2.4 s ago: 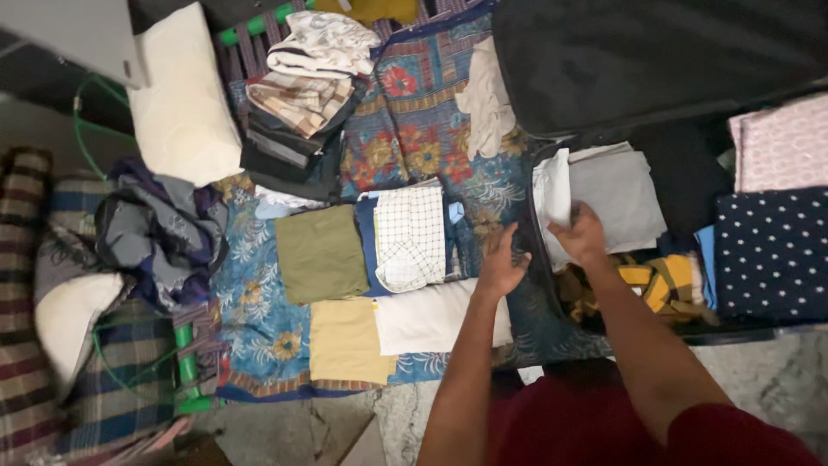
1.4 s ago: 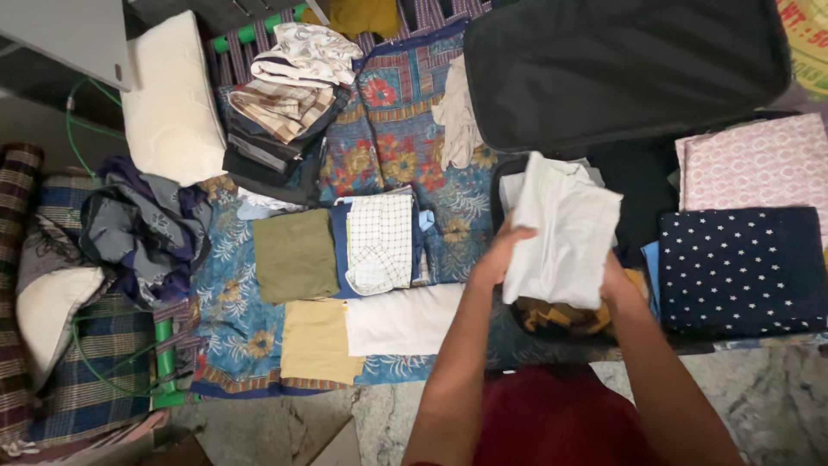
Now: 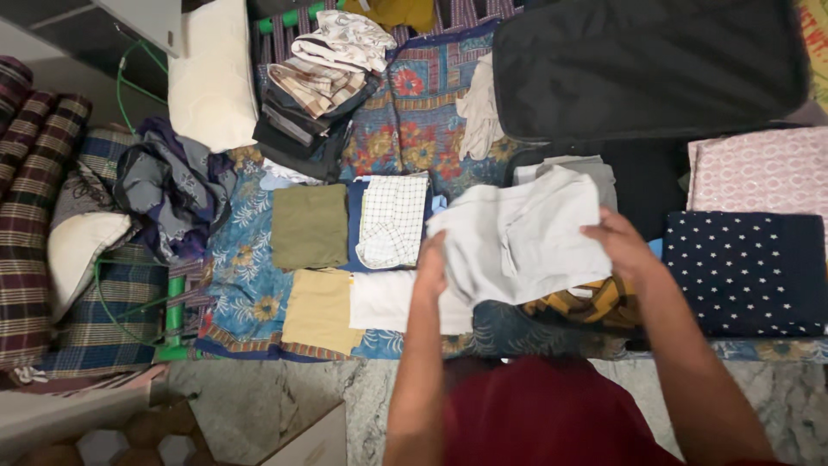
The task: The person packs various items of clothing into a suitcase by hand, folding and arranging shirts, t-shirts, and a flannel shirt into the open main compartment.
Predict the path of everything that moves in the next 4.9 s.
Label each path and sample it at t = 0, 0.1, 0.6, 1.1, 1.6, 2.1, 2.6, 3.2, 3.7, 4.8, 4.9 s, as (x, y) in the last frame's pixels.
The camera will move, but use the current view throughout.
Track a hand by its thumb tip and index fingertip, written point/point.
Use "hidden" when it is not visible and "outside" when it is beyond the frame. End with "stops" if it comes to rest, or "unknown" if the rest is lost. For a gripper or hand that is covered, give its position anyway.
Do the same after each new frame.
white shirt: (520, 241) (524, 243) (525, 250) (543, 251) (490, 224) (409, 222) (316, 207) (256, 216) (196, 222) (205, 254) (205, 254)
left hand: (443, 232)/(445, 230) (426, 239)/(426, 232) (431, 263)/(430, 251) (505, 259)/(488, 213) (451, 212)/(440, 179) (292, 229)/(296, 214) (109, 256)/(114, 247) outside outside (113, 328)/(105, 318) (187, 335)/(194, 329)
right hand: (582, 232)/(574, 215) (604, 230)/(599, 216) (514, 282)/(539, 242) (576, 240)/(545, 229) (460, 206)/(473, 195) (385, 180)/(386, 173) (228, 143)/(228, 131) (149, 140)/(150, 133) (72, 136)/(54, 130) (168, 240)/(158, 224) (224, 242)/(222, 233)

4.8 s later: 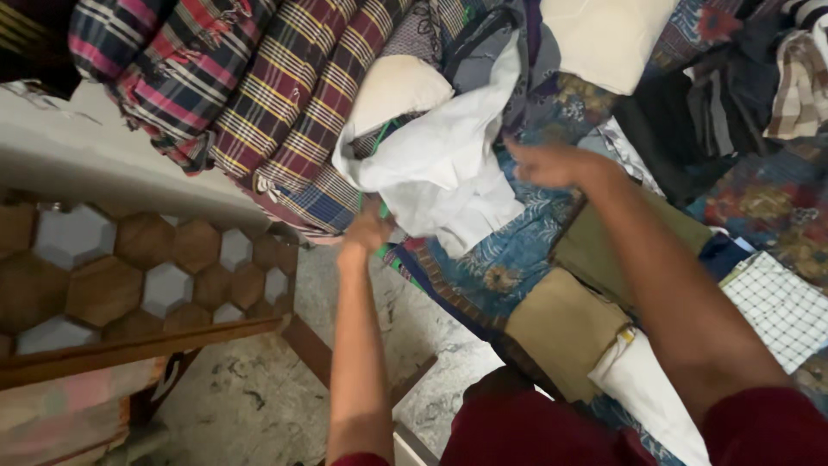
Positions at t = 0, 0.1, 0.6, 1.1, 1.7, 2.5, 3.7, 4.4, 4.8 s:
left hand: (391, 211)/(386, 191) (416, 253)/(420, 248) (533, 337)/(535, 324) (593, 377)/(597, 344) (732, 453)/(751, 419) outside outside outside outside
right hand: (517, 172)/(511, 141) (535, 203)/(530, 187) (574, 334)/(571, 324) (664, 427)/(679, 410) outside outside outside outside outside

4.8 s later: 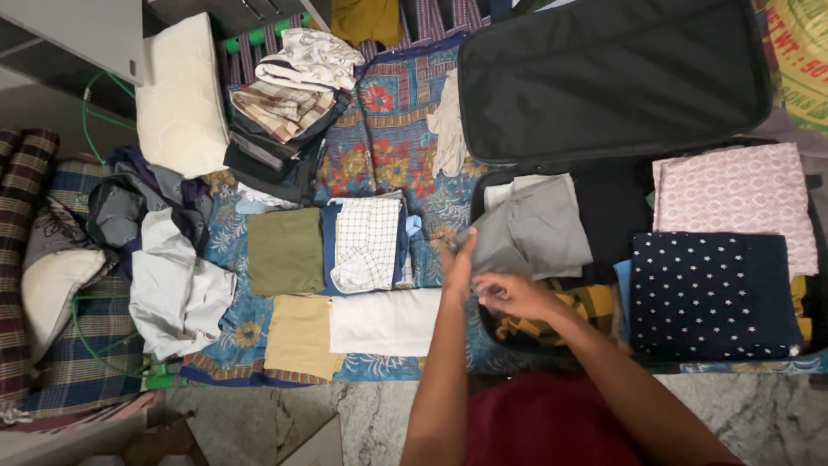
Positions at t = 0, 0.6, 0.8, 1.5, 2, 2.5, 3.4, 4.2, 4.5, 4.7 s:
grey t-shirt with red emblem: (528, 233) (513, 243) (506, 242) (555, 229) (558, 251) (558, 262) (562, 269) (383, 322) (273, 391) (231, 421)
left hand: (470, 232)/(459, 234) (460, 239)/(446, 224) (451, 235)/(448, 230) (456, 232)/(461, 228) (462, 270)/(468, 287) (502, 271)/(476, 241) (500, 284)/(491, 274) (253, 332)/(230, 310) (83, 425)/(54, 403) outside/(2, 453)
right hand: (485, 298)/(478, 275) (501, 231)/(525, 213) (528, 220)/(537, 212) (586, 207)/(577, 169) (590, 331)/(605, 322) (570, 255)/(592, 218) (556, 283)/(569, 262) (434, 282)/(433, 260) (290, 346)/(301, 332) (210, 355)/(199, 339)

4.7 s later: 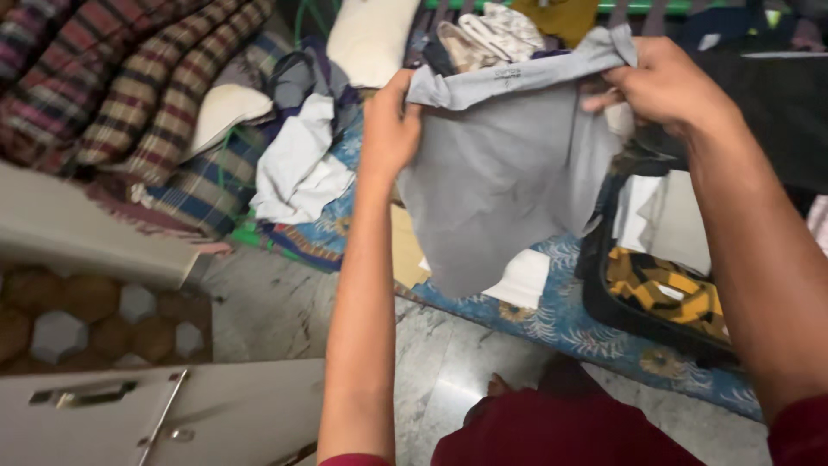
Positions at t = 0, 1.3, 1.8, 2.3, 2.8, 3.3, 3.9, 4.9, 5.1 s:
grey t-shirt with red emblem: (507, 168) (403, 159) (369, 151) (328, 151) (267, 113) (315, 153) stops
left hand: (418, 99)/(428, 71) (313, 51)/(341, 74) (293, 27)/(300, 26) (229, 111)/(221, 94) (179, 89)/(176, 78) (316, 179)/(313, 171) (370, 177)/(368, 149) (519, 198)/(534, 167) (547, 214)/(565, 185)
right hand: (600, 69)/(577, 68) (349, 64)/(348, 59) (382, 123)/(354, 69) (314, 35)/(318, 45) (254, 39)/(244, 5) (367, 158)/(368, 150) (423, 197)/(426, 181) (559, 235)/(580, 209) (582, 253)/(609, 227)

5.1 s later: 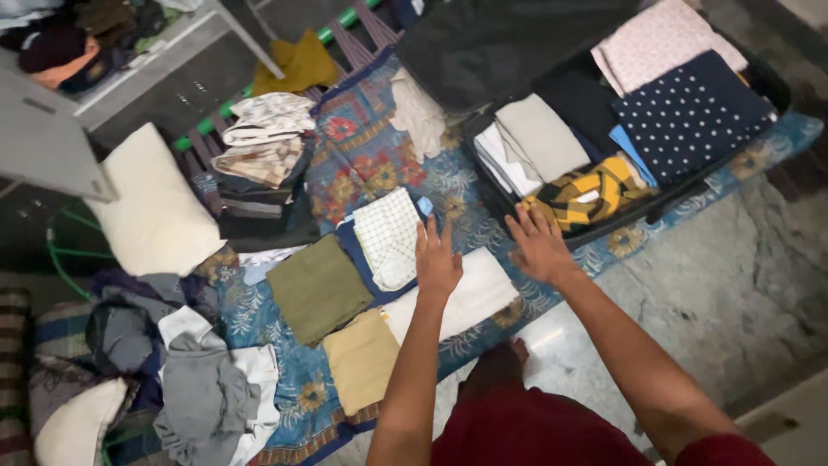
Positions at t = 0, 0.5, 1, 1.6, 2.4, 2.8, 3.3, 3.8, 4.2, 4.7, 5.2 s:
beige-grey button shirt: (541, 137) (541, 137) (541, 137) (541, 137) (549, 129) (549, 130) (561, 107) (622, 112) (638, 107) (639, 96) (699, 64)
left hand: (460, 254)/(448, 221) (523, 210)/(513, 175) (535, 178)/(519, 145) (538, 185)/(518, 156) (537, 167)/(514, 163) (536, 149)/(516, 162) (534, 144)/(495, 157) (569, 166)/(549, 171) (594, 151)/(585, 163) (620, 113)/(620, 118) (584, 154)/(567, 151)
right hand: (514, 258)/(511, 219) (563, 227)/(561, 185) (563, 194)/(564, 154) (554, 175)/(538, 147) (573, 125)/(562, 119) (581, 130)/(569, 118) (593, 93)/(585, 92) (664, 119)/(663, 94) (605, 167)/(609, 112) (608, 144)/(595, 129) (782, 27)/(781, 14)

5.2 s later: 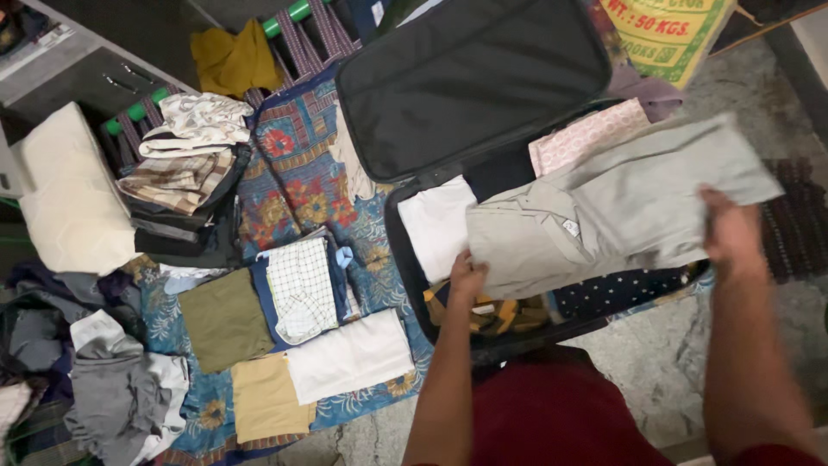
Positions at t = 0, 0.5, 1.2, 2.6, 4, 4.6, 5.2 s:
beige-grey button shirt: (608, 210) (582, 228) (532, 244) (405, 413) outside outside outside
left hand: (485, 258)/(474, 246) (456, 265)/(437, 247) (382, 253)/(391, 247) (366, 301)/(330, 282) outside outside outside
right hand: (703, 195)/(712, 175) (593, 234)/(613, 218) (448, 287)/(446, 260) (270, 362)/(271, 339) outside outside outside

